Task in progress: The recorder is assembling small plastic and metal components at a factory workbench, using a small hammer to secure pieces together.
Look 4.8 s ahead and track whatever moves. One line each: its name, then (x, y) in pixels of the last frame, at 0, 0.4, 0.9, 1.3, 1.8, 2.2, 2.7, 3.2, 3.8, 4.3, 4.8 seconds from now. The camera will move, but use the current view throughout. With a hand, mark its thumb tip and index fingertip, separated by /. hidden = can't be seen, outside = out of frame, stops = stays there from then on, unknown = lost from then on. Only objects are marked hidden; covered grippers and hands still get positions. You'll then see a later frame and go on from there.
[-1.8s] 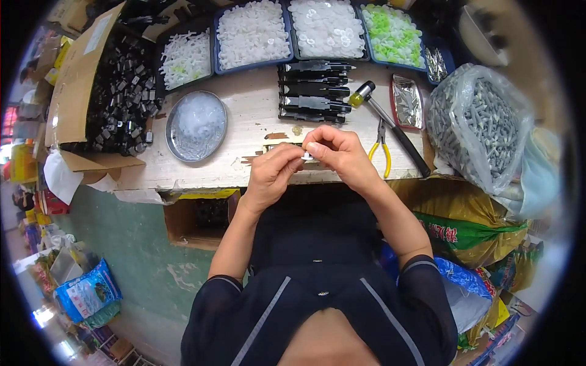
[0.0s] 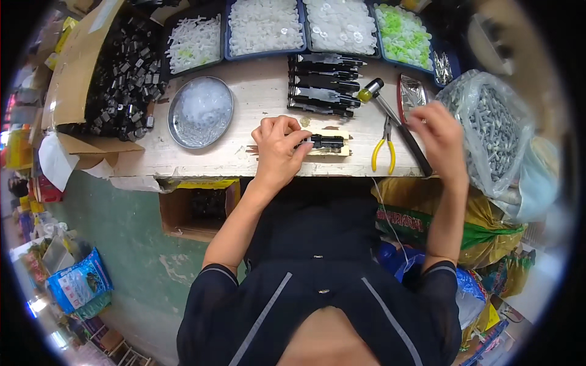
grey plastic tube: hidden hidden hidden hidden hidden hidden hidden (498, 120) (398, 128) (324, 135) (318, 128)
small white plastic stem: hidden hidden hidden (214, 36) (172, 26) (177, 116) (210, 125) (221, 116) (230, 117) (239, 119) (293, 129)
left hand: (309, 147)/(307, 139) (313, 151)/(314, 143) (217, 50)/(214, 48) (221, 40)/(220, 37) (173, 26)/(177, 19) (184, 118)/(181, 112) (220, 131)/(218, 127) (221, 119)/(218, 112) (217, 111)/(220, 112) (234, 123)/(232, 116) (284, 132)/(284, 125)
right hand: (413, 121)/(414, 117) (501, 140)/(504, 131) (498, 135)/(501, 135) (494, 132)/(497, 134) (497, 113)/(507, 117) (501, 114)/(503, 115) (517, 124)/(517, 120) (501, 128)/(500, 118) (405, 130)/(403, 120) (332, 142)/(330, 127) (322, 137)/(319, 124)

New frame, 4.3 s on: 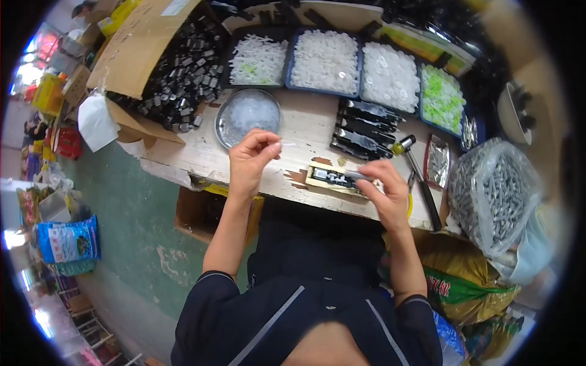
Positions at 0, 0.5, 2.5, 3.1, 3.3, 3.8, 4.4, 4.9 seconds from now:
black plastic casing cover: hidden hidden hidden hidden hidden (469, 27) (395, 98) (329, 178)
small white plastic stem: (287, 145) (333, 165) (346, 178) (349, 178) (349, 178) (349, 178) (349, 178) hidden
left hand: (279, 146)/(278, 139) (322, 165)/(323, 160) (337, 184)/(339, 171) (337, 182)/(338, 180) (333, 185)/(333, 182) (332, 190)/(333, 186) (334, 179)/(335, 166) (304, 174)/(306, 166)
right hand: (360, 183)/(361, 170) (353, 177)/(352, 165) (365, 186)/(365, 184) (365, 183)/(370, 185) (388, 157)/(392, 157) (471, 43)/(467, 32) (382, 110)/(389, 94) (324, 189)/(328, 172)

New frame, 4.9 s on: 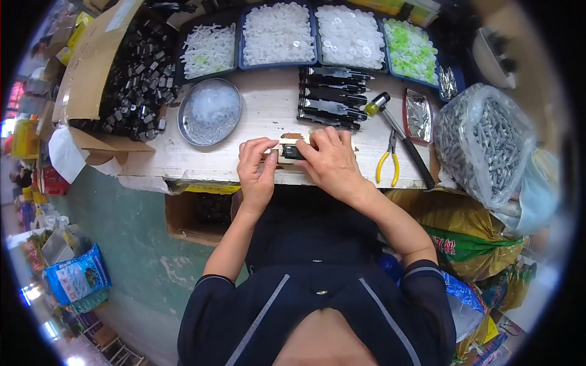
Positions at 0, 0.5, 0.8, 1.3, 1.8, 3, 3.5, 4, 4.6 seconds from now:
small hammer with yellow face and black handle: (404, 139) (404, 139) (404, 139) (404, 141) (385, 183) (373, 165) (351, 152) (408, 149) (406, 134)
black plastic lower casing half: (299, 156) (299, 156) (299, 156) (299, 156) (299, 156) (299, 156) (299, 156) (323, 157) (346, 77)
black plastic casing cover: (300, 152) (308, 148) (317, 150) (317, 150) (317, 150) (317, 150) (317, 150) (323, 152) (341, 77)
left hand: (277, 153)/(277, 144) (288, 155)/(293, 138) (291, 154)/(299, 137) (286, 159)/(309, 149) (290, 158)/(316, 152) (288, 156)/(304, 123) (322, 180)/(328, 166) (299, 157)/(316, 142) (319, 101)/(338, 89)
right hand: (300, 165)/(301, 147) (315, 152)/(315, 130) (384, 128)/(387, 117) (392, 126)/(390, 117) (355, 169)/(357, 158) (338, 139)/(344, 140) (311, 137)/(320, 136) (395, 125)/(395, 116) (397, 117)/(392, 101)

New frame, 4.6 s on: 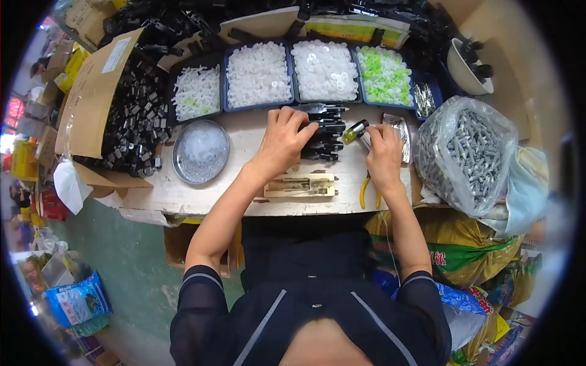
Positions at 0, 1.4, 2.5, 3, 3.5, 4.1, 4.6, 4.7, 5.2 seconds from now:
black plastic lower casing half: hidden (306, 142) (292, 185) (298, 185) stops
small black and silver block: hidden (159, 179) (262, 188) (275, 187) stops
small white plastic gear: hidden hidden hidden hidden hidden hidden hidden (254, 71) (257, 128)
left hand: (299, 138)/(315, 126) (166, 179)/(161, 173) (269, 190)/(269, 179) (274, 183)/(271, 181) (275, 182)/(270, 177) (268, 92)/(260, 88) (257, 80)/(259, 76) (252, 76)/(256, 71) (252, 132)/(253, 122)
right hand: (375, 144)/(369, 129) (314, 141)/(308, 130) (305, 187)/(306, 180) (310, 188)/(310, 184) (341, 158)/(342, 154) (398, 136)/(398, 132) (400, 132)/(399, 128) stops

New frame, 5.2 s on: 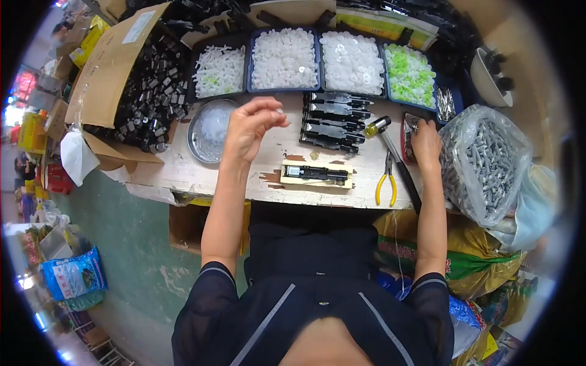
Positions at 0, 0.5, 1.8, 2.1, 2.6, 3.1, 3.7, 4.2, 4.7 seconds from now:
small white plastic gear: (280, 111) (288, 163) (312, 180) (309, 176) (315, 171) hidden hidden hidden hidden
left hand: (276, 114)/(277, 104) (281, 163)/(284, 154) (313, 186)/(314, 166) (308, 182)/(310, 169) (300, 171)/(299, 158) (298, 172)/(300, 161) (337, 121)/(330, 112) (344, 75)/(340, 72) (341, 70)/(340, 65)
right hand: (418, 131)/(420, 127) (420, 131)/(420, 127) (320, 181)/(319, 176) (316, 179)/(316, 173) (319, 171)/(320, 170) (311, 170)/(309, 167) (421, 151)/(422, 142) (416, 143)/(416, 139) (415, 148)/(416, 143)

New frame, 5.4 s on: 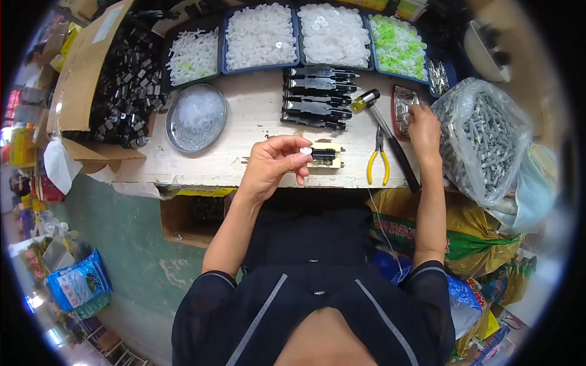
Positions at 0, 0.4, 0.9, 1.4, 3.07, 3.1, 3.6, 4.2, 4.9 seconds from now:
white plastic disc gear: (306, 151) (312, 171) (305, 167) (300, 155) hidden hidden hidden hidden hidden
thin metal axle pin: hidden (318, 161) (307, 165) (302, 154) hidden hidden hidden hidden hidden
left hand: (303, 154)/(309, 143) (306, 174)/(313, 162) (299, 169)/(304, 159) (294, 157)/(298, 151) (289, 159)/(291, 149) (289, 159)/(291, 149) (383, 76)/(380, 65) (380, 78)/(384, 70) (345, 124)/(351, 116)
right hand: (415, 116)/(412, 109) (322, 152)/(320, 144) (310, 159)/(308, 152) (307, 161)/(308, 155) (362, 147)/(361, 141) (365, 146)/(364, 141) (404, 126)/(404, 122) (401, 119)/(401, 114) (388, 123)/(388, 119)

